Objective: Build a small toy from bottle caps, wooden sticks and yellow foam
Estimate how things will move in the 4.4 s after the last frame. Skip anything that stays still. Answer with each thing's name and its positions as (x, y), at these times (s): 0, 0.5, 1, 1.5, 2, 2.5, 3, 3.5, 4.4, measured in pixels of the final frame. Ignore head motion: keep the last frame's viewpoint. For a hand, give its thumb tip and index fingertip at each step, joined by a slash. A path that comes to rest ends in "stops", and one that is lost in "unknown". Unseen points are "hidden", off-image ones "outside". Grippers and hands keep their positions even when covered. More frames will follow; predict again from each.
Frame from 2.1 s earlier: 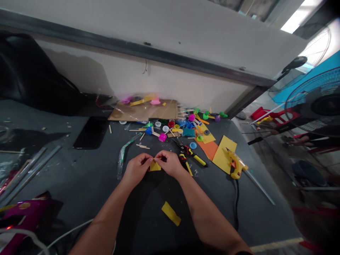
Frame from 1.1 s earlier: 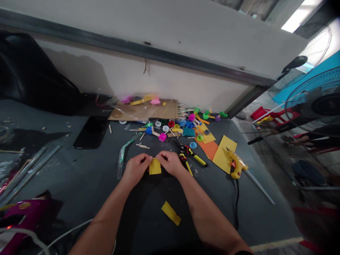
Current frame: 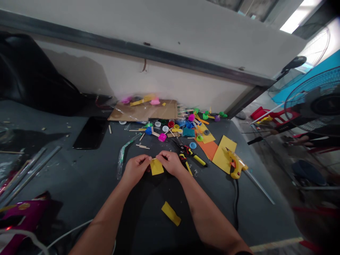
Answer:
yellow hot glue gun: (235, 162) (235, 162) (235, 162) (235, 162) (235, 162) (235, 162) (235, 162) (235, 164) (232, 170)
left hand: (152, 157)/(153, 163) (152, 158)/(152, 160) (152, 157)/(152, 158) (152, 158)/(153, 159) (152, 157)/(154, 156) (152, 159)/(153, 159) (152, 158)/(153, 158) (149, 156)/(148, 154) (150, 157)/(151, 156)
right hand: (157, 156)/(158, 161) (157, 156)/(157, 161) (157, 157)/(156, 158) (157, 157)/(156, 158) (158, 157)/(156, 157) (157, 157)/(156, 158) (157, 157)/(156, 157) (224, 154)/(223, 155) (235, 178)/(218, 169)

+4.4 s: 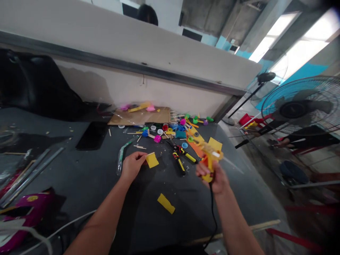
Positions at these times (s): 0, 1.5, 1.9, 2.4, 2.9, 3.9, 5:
yellow hot glue gun: (211, 156) (162, 162) (163, 161) (164, 161) (162, 162) (170, 158) (222, 159)
right hand: (214, 162)/(202, 159) (159, 167)/(159, 164) (161, 166)/(161, 163) (161, 166)/(161, 163) (160, 167)/(161, 164) (165, 163)/(164, 168) (223, 159)/(221, 162)

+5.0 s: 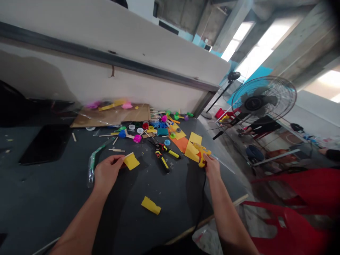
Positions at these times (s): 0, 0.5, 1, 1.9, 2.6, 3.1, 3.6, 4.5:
small yellow foam piece on a thin stick: (131, 161) (134, 165) (137, 169) (141, 174) stops
right hand: (203, 152)/(201, 155) (204, 153)/(207, 157) (144, 152)/(139, 155) (143, 163)/(143, 167) (142, 164)/(143, 165) (143, 165)/(143, 165) (142, 165)/(141, 164) (141, 165)/(142, 167)

